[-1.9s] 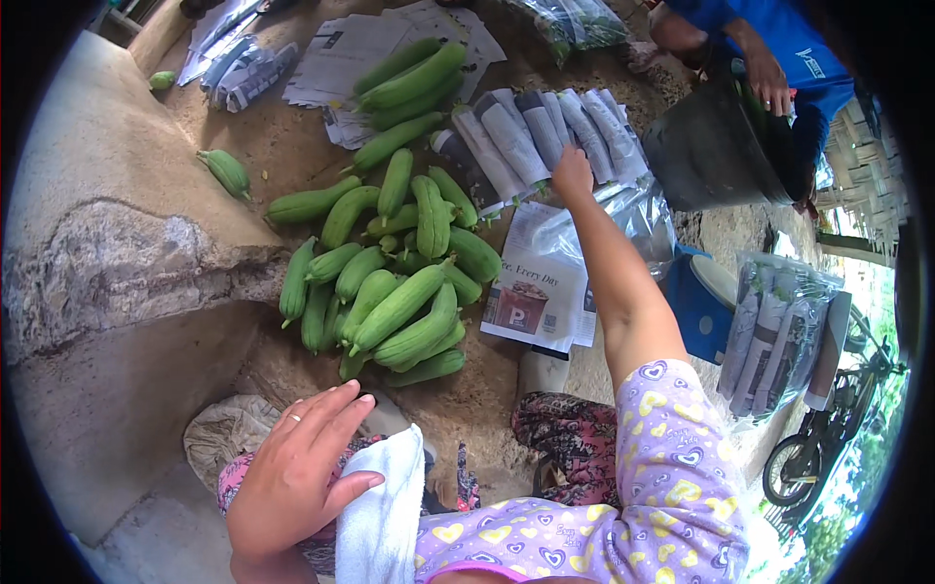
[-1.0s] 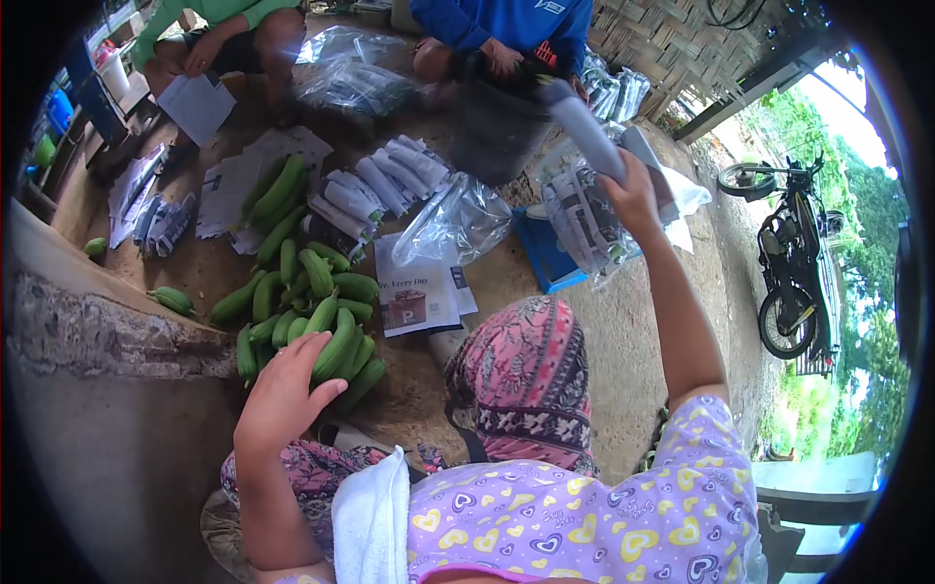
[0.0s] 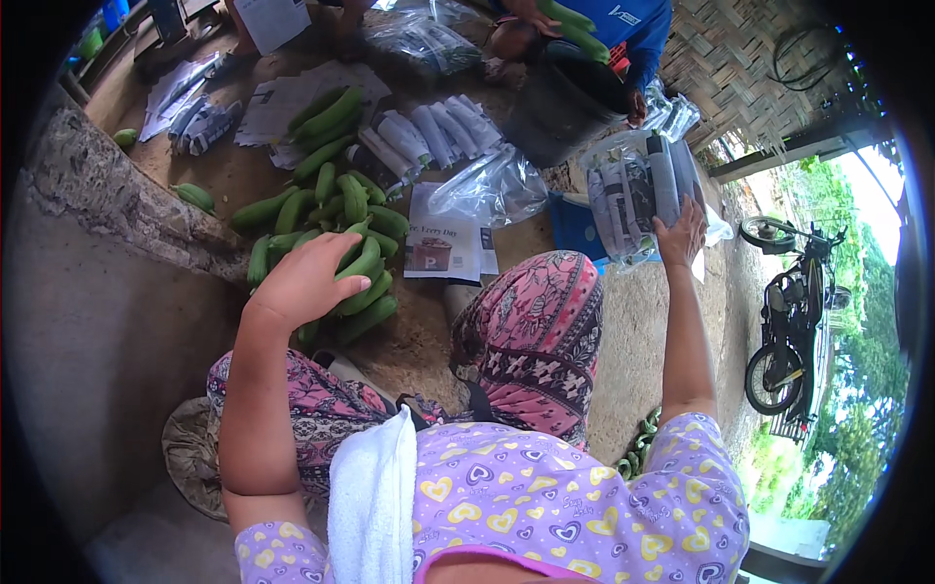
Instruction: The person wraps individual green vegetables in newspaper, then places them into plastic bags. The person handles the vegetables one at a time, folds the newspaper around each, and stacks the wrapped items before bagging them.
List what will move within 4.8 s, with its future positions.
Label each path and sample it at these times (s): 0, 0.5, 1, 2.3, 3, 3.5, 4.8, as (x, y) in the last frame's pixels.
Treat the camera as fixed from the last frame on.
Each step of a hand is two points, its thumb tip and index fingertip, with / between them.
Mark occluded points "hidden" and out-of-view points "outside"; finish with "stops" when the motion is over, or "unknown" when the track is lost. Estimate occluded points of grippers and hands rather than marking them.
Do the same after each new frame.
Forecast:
gourd wrapped in white and gray newspaper: (662, 180) (661, 179) (673, 186) (667, 177) (667, 226) (610, 340) (575, 393)
right hand: (657, 220)/(686, 194) (658, 217)/(680, 202) (677, 206)/(687, 198) (650, 198)/(675, 201) (646, 234)/(659, 231) (588, 356)/(597, 355) (669, 188)/(686, 184)

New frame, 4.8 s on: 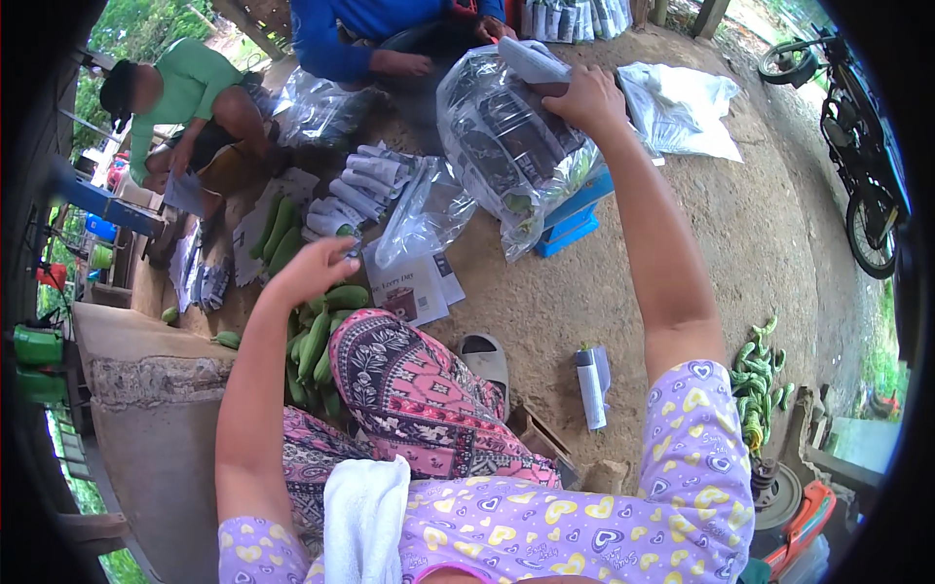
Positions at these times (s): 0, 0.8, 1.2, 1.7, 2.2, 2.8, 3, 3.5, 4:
gourd wrapped in maroon newspaper: (536, 67) (535, 255) (602, 248) (691, 188) (731, 188) (657, 207) (671, 180) (646, 223) (604, 216)
clear plastic bag of wrapped gourds: (514, 140) (540, 135) (537, 135) (569, 143) (570, 135) (563, 131) (555, 131) (556, 138) (560, 128)
left hand: (355, 266)/(353, 243) (472, 100)/(473, 115) (468, 134)/(471, 146) (618, 198)/(611, 200) (498, 142)/(495, 104) (487, 143)/(489, 127) (512, 174)/(511, 153) (537, 151)/(536, 129) (568, 137)/(568, 129)
right hand: (549, 100)/(574, 76) (549, 252)/(524, 235) (620, 242)/(598, 223) (708, 178)/(689, 169) (741, 175)/(730, 170) (658, 197)/(656, 192) (674, 167)/(671, 167) (643, 219)/(639, 217) (606, 227)/(614, 217)

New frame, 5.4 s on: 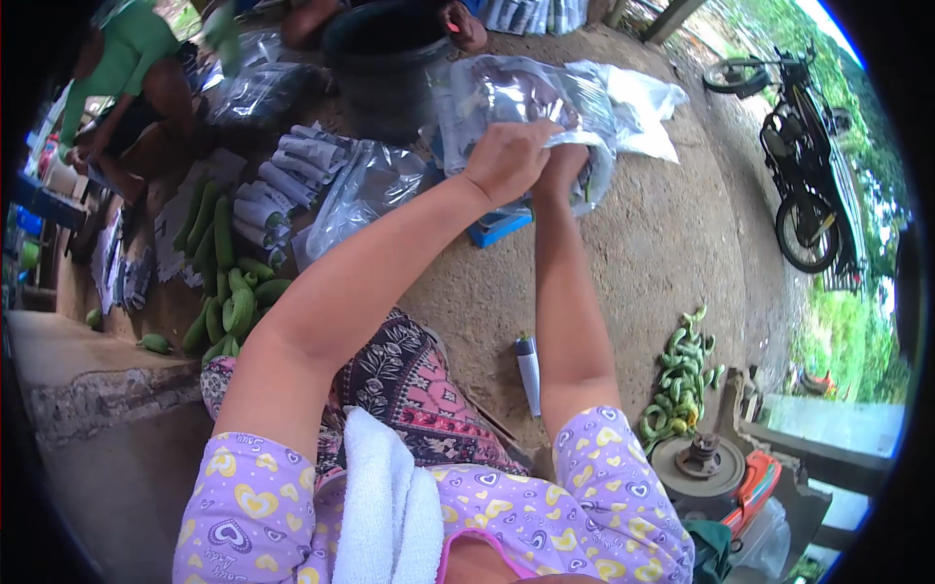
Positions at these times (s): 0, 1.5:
clear plastic bag of wrapped gourds: (523, 124) (549, 152)
left hand: (542, 147)/(558, 130) (500, 253)/(479, 265)
right hand: (544, 125)/(549, 115) (531, 370)/(536, 366)

